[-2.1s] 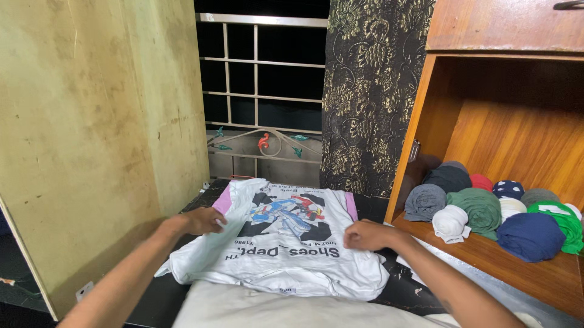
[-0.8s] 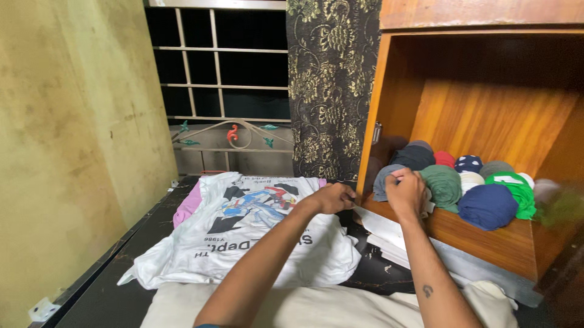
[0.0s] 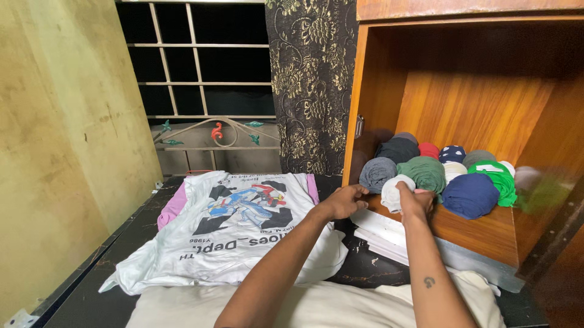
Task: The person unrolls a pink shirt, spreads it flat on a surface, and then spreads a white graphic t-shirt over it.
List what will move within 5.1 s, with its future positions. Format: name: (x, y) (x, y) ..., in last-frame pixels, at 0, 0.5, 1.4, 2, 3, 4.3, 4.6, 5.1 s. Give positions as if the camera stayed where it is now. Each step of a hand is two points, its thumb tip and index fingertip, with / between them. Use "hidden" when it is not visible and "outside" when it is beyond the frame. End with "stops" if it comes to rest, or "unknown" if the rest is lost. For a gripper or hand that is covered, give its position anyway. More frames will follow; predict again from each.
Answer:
plain white tank top: (397, 193) (358, 163) (280, 209) (265, 216) (267, 215) (269, 218) (259, 227) (254, 239)
left hand: (366, 206)/(365, 192) (343, 158)/(339, 151) (273, 215)/(270, 194) (253, 236)/(245, 213) (281, 225)/(261, 189) (256, 245)/(255, 219) (272, 265)/(264, 227) (279, 253)/(281, 222)
right hand: (396, 184)/(415, 190) (376, 160)/(368, 162) (297, 192)/(288, 203) (276, 217)/(293, 205) (287, 196)/(272, 203) (273, 216)/(286, 199) (251, 234)/(260, 207) (250, 245)/(253, 214)

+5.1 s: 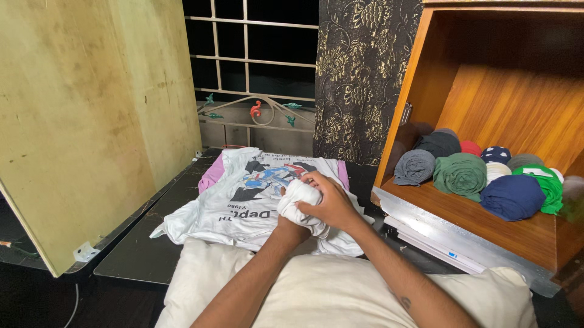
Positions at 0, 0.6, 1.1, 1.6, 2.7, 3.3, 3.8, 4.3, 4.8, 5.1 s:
plain white tank top: (300, 203) (325, 198) (320, 191) (318, 185) (307, 188) (312, 189) (312, 180) (313, 193) (309, 185) (311, 187)
left hand: (318, 221)/(323, 193) (304, 221)/(305, 202) (336, 209)/(313, 163) (332, 199)/(311, 159) (322, 197)/(309, 164) (327, 196)/(310, 160) (286, 196)/(291, 176) (320, 221)/(306, 167) (314, 199)/(310, 165) (316, 202)/(314, 166)
right hand: (298, 207)/(302, 180) (334, 192)/(346, 173) (332, 174)/(330, 177) (336, 166)/(319, 174) (322, 173)/(319, 180) (331, 168)/(316, 174) (337, 173)/(340, 175) (313, 188)/(325, 185) (326, 174)/(316, 182) (324, 175)/(313, 180)

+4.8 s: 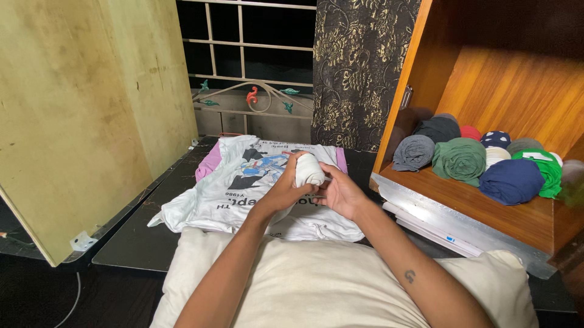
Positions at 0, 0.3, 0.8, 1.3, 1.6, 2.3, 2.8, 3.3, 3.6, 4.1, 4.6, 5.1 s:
plain white tank top: (308, 174) (309, 176) (311, 171) (308, 188) (310, 184) (309, 176) (300, 179) (311, 185) (308, 178) (315, 188) (314, 193) (312, 184)
left hand: (312, 188)/(308, 153) (314, 192)/(312, 154) (295, 191)/(296, 164) (297, 222)/(289, 170) (317, 209)/(312, 160) (316, 198)/(308, 153) (268, 193)/(270, 173) (312, 212)/(305, 161) (316, 196)/(310, 159) (311, 210)/(313, 173) (309, 218)/(318, 186) (312, 204)/(313, 161)
right hand: (324, 163)/(314, 171) (323, 164)/(312, 168) (336, 160)/(330, 165) (314, 184)/(330, 174) (308, 179)/(319, 174) (321, 165)/(314, 167) (325, 175)/(335, 173) (313, 180)/(326, 174) (318, 167)/(314, 170) (305, 179)/(319, 161) (297, 199)/(307, 161) (321, 173)/(318, 177)

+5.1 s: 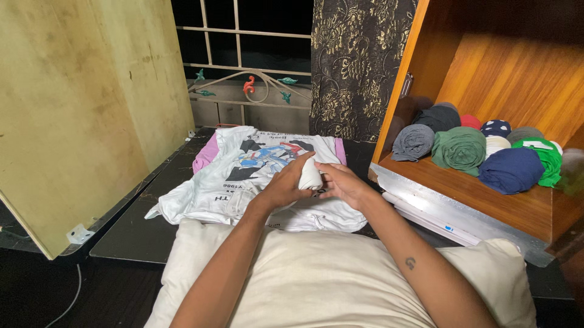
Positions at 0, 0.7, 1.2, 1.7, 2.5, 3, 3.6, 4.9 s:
plain white tank top: (310, 177) (308, 168) (306, 183) (305, 172) (314, 170) (301, 169) (312, 186) (305, 179)
left hand: (311, 197)/(312, 153) (275, 193)/(279, 173) (293, 213)/(289, 160) (315, 189)/(310, 155) (305, 197)/(307, 166) (252, 175)/(256, 159) (283, 204)/(283, 171) (311, 157)/(307, 161)
right hand: (319, 166)/(316, 170) (339, 156)/(334, 161) (315, 174)/(323, 172) (318, 161)/(310, 167) (331, 154)/(320, 155) (340, 162)/(340, 162) (338, 164)/(333, 167) (323, 157)/(321, 157)

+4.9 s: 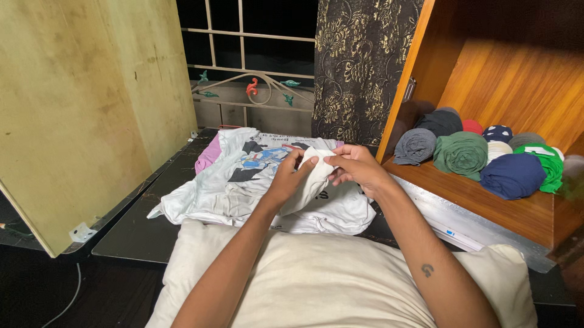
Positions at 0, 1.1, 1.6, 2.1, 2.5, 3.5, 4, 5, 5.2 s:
plain white tank top: (308, 180) (305, 165) (305, 179) (302, 178) (301, 181) (300, 141) (303, 125) (309, 146) (314, 155)
left hand: (315, 159)/(311, 163) (292, 148)/(300, 151) (302, 157)/(309, 158) (293, 147)/(295, 154) (277, 164)/(283, 158) (271, 108)/(255, 115) (243, 75)/(235, 66) (305, 74)/(323, 36) (327, 84)/(338, 38)
right hand: (327, 159)/(325, 160) (345, 151)/(346, 151) (328, 158)/(330, 161) (325, 171)/(326, 164) (357, 158)/(347, 158) (377, 102)/(390, 106) (395, 71)/(400, 82) (350, 76)/(345, 67) (336, 80)/(333, 69)

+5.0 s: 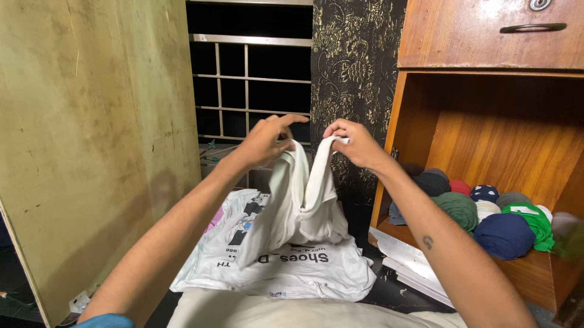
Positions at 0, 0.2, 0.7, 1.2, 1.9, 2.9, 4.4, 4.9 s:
plain white tank top: (299, 202) (303, 210) (302, 214) (292, 209) (303, 187) (291, 210) (277, 221) (278, 239)
left hand: (294, 145)/(306, 119) (311, 152)/(317, 120) (307, 151)/(302, 146) (309, 134)/(298, 143) (247, 110)/(245, 118) (220, 120)/(228, 128) (223, 252)/(222, 246) (208, 272)/(208, 267)
right hand: (330, 145)/(325, 138) (319, 148)/(316, 140) (315, 143)/(326, 139) (308, 126)/(304, 148) (357, 135)/(352, 134) (339, 146)/(331, 150) (336, 246)/(336, 240) (351, 268)/(350, 263)

